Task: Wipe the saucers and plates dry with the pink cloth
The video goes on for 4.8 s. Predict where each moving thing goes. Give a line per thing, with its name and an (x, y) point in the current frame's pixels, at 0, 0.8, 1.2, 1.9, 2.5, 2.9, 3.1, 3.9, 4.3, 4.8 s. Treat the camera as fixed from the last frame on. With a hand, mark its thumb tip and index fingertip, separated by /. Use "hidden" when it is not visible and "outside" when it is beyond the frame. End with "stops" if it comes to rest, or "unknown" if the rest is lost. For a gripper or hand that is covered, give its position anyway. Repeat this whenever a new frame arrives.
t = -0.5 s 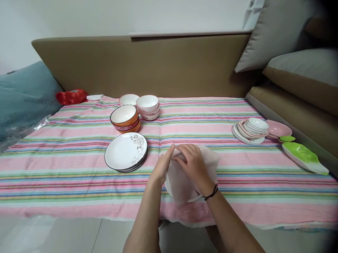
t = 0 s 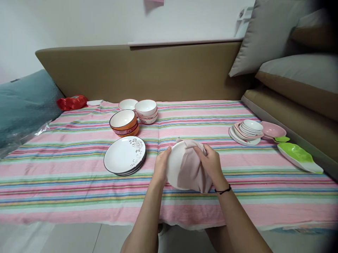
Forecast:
plain white plate: (186, 165) (185, 169) (187, 169) (179, 159) (173, 152) (187, 161) (186, 160) (188, 156) (186, 162) (189, 154)
pink cloth: (194, 169) (186, 168) (188, 171) (198, 175) (182, 160) (191, 155) (188, 153) (194, 157) (204, 152) (191, 158)
left hand: (172, 147)/(176, 154) (175, 152)/(176, 158) (178, 153)/(180, 157) (175, 150)/(182, 160) (151, 145)/(156, 143) (164, 147)/(172, 148) (170, 148)/(177, 148) (170, 149)/(179, 146) (174, 150)/(182, 149) (173, 151)/(182, 147)
right hand: (195, 147)/(201, 155) (190, 150)/(187, 142) (187, 148)/(184, 143) (177, 152)/(174, 153) (194, 145)/(191, 148) (199, 148)/(195, 144) (197, 142)/(194, 135) (210, 139)/(202, 140) (176, 149)/(172, 145) (197, 140)/(204, 132)

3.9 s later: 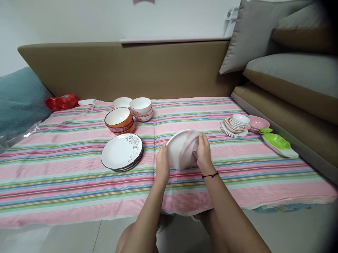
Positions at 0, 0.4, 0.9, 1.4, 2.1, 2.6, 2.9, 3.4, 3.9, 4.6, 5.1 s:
plain white plate: (183, 149) (181, 154) (184, 148) (183, 151) (181, 156) (178, 161) (185, 168) (182, 170) (182, 162) (180, 159) (178, 171)
pink cloth: (188, 150) (197, 144) (185, 152) (189, 150) (193, 156) (191, 154) (190, 162) (194, 162) (185, 159) (188, 162) (183, 168)
right hand: (202, 133)/(195, 135) (171, 143)/(167, 140) (190, 134)/(196, 127) (166, 150)/(164, 135) (184, 138)/(184, 129) (165, 149)/(160, 145) (183, 138)/(182, 148) (169, 149)/(173, 158) (193, 137)/(190, 148) (185, 140)/(184, 146) (175, 147)/(170, 148)

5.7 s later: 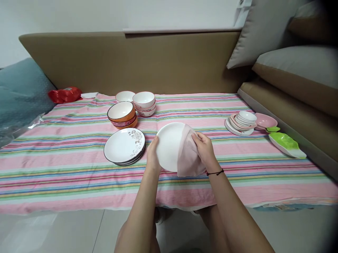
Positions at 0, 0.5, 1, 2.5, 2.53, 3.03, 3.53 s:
plain white plate: (177, 147) (180, 158) (177, 172) (187, 157) (187, 160) (177, 143) (177, 144)
pink cloth: (190, 153) (193, 158) (190, 167) (203, 150) (203, 152) (194, 147) (192, 149)
left hand: (159, 136)/(164, 133) (167, 139)/(174, 142) (177, 150)/(175, 159) (165, 136)/(170, 142) (168, 137)/(172, 144) (158, 134)/(164, 140) (161, 135)/(165, 142)
right hand: (193, 134)/(190, 135) (191, 136)/(190, 136) (176, 150)/(176, 152) (200, 136)/(197, 139) (199, 138)/(196, 141) (196, 134)/(196, 139) (194, 136)/(193, 141)

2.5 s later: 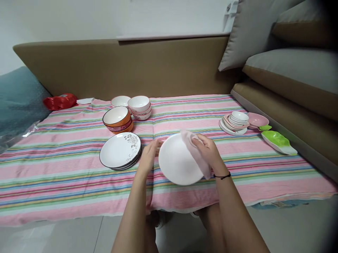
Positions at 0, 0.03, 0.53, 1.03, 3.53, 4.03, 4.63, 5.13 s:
plain white plate: (181, 159) (181, 163) (171, 146) (171, 147) (175, 158) (174, 159) (176, 159) (174, 159)
pink cloth: (196, 151) (196, 153) (188, 149) (187, 151) (189, 159) stops
left hand: (159, 139)/(165, 145) (162, 141)/(167, 147) (152, 138)/(159, 143) (155, 139)/(160, 145) unknown
right hand: (193, 138)/(191, 141) (192, 140)/(190, 143) (190, 136)/(190, 141) (187, 138)/(188, 143) (189, 146)/(190, 154) (189, 147)/(190, 154) (190, 147)/(189, 153) (192, 146)/(191, 155)

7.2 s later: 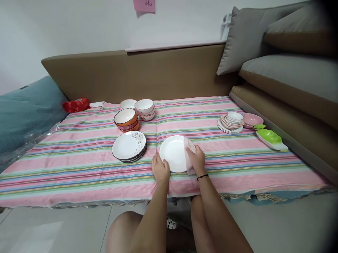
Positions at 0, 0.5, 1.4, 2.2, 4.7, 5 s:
plain white plate: (175, 154) (176, 154) (193, 194) outside (192, 181) (182, 141)
pink cloth: (190, 155) (190, 152) (214, 206) (247, 245) (216, 183) (195, 141)
left hand: (163, 160)/(160, 152) (164, 160)/(161, 153) (166, 202)/(160, 184) (163, 250)/(160, 203) (164, 155)/(171, 151) (168, 127)/(174, 130)
right hand: (188, 146)/(189, 149) (189, 144)/(190, 150) (215, 205)/(220, 183) (242, 219)/(226, 205) (209, 161)/(208, 162) (192, 129)/(195, 129)

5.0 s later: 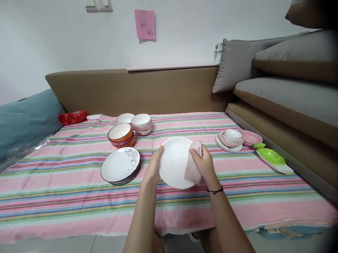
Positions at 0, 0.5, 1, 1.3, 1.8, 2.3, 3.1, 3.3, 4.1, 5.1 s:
plain white plate: (179, 162) (175, 167) (175, 182) (175, 182) (175, 182) (175, 182) (175, 182) (175, 182) (175, 182) hidden
pink cloth: (193, 163) (185, 157) (183, 163) (181, 166) (201, 157) (193, 167) (171, 175) (177, 176) (180, 181) (178, 183)
left hand: (165, 147)/(171, 149) (159, 154)/(164, 156) (163, 163)/(165, 173) (160, 163)/(161, 167) (161, 171)/(162, 171) (159, 165)/(159, 170) (154, 166)/(154, 164) (153, 167)/(150, 166) (154, 164)/(155, 163) (151, 170)/(155, 167)
right hand: (191, 150)/(193, 149) (169, 166)/(166, 158) (170, 176)/(167, 164) (184, 161)/(183, 163) (221, 153)/(213, 147) (179, 182)/(178, 181) (177, 185)/(178, 183) (183, 196)/(182, 199) (174, 179)/(173, 168) (180, 182)/(177, 172)

